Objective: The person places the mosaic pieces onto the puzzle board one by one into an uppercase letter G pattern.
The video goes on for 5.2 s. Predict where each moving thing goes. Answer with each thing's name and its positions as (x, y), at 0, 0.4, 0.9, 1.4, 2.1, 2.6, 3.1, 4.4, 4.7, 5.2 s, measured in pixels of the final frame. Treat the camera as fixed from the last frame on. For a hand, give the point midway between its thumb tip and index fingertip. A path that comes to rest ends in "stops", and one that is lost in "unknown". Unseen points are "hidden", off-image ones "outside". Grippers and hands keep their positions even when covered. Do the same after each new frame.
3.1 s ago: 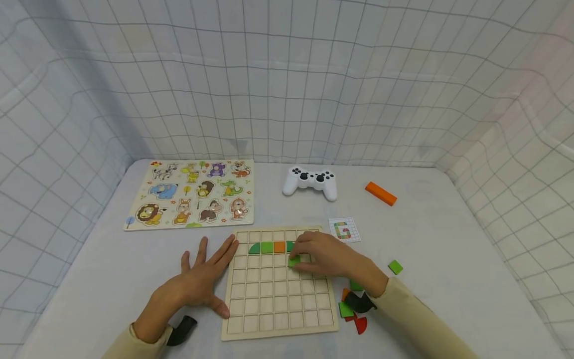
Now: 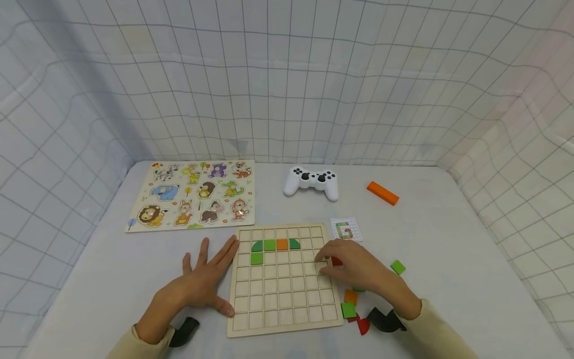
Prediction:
orange square tile: hidden hidden (376, 279) (376, 280) (376, 281) (369, 272) (352, 266) (295, 265) (280, 268) (262, 271)
right hand: (309, 268) (338, 276) (362, 282) (368, 285) (371, 285) (362, 277) (346, 272) (289, 269) (273, 271) (255, 272)

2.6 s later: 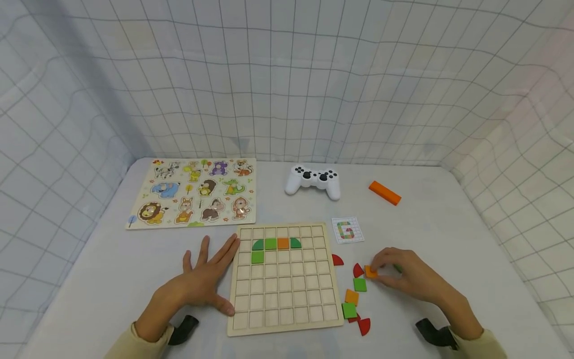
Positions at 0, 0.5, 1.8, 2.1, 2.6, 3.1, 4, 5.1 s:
orange square tile: (370, 272) (353, 266) (296, 265) (281, 267) (262, 270) (258, 271) stops
right hand: (363, 278) (347, 272) (290, 268) (273, 270) (255, 271) (250, 273) (249, 273) (325, 279)

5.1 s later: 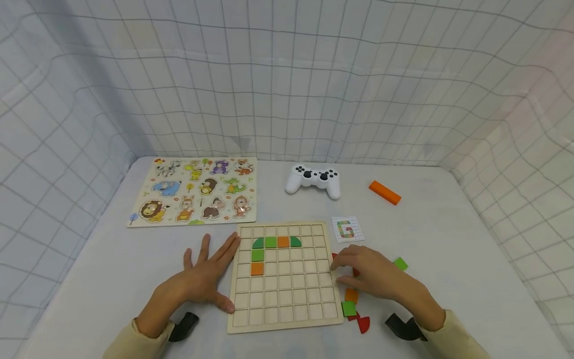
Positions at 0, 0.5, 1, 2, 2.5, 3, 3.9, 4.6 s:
light green square tile: (359, 283) (359, 283) (359, 283) (352, 277) (329, 275) (306, 271) (263, 282) (256, 286)
right hand: (324, 278) (351, 289) (353, 289) (344, 285) (323, 280) (301, 277) (256, 284) (249, 291)

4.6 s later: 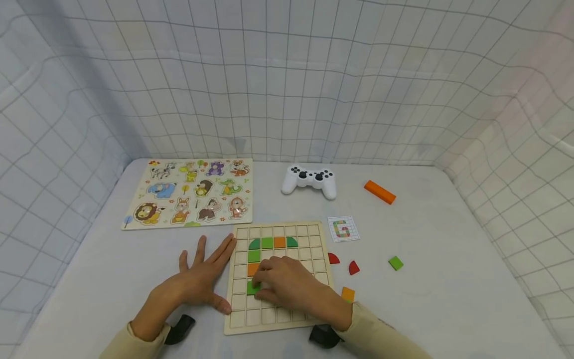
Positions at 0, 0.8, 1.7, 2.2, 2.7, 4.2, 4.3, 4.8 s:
red quarter-circle tile: (334, 258) (334, 258) (334, 258) (334, 258) (332, 257) (325, 257) (322, 256) (304, 263)
right hand: (245, 292) (249, 285) (277, 252) (316, 249) (321, 257) (315, 257) (311, 258) (294, 265)

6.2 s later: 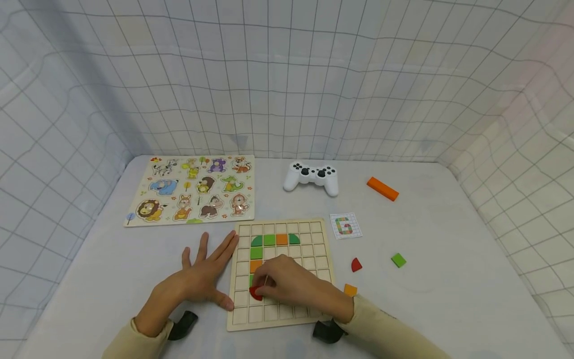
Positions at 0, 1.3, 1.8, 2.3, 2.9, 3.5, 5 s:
light green square tile: (398, 260) (398, 260) (398, 260) (398, 260) (399, 261) (396, 259) (334, 257)
right hand: (246, 291) (276, 289) (338, 272) (375, 258) (381, 255) (380, 257) (321, 260)

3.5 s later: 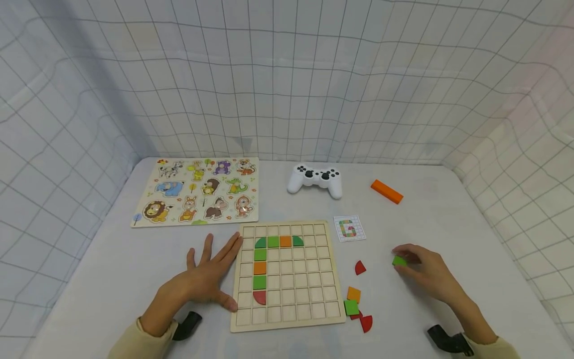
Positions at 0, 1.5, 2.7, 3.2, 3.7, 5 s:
light green square tile: (400, 261) (337, 259) (293, 276) (284, 283) (277, 287) (274, 297)
right hand: (384, 260) (324, 262) (280, 281) (270, 285) (262, 290) (275, 295)

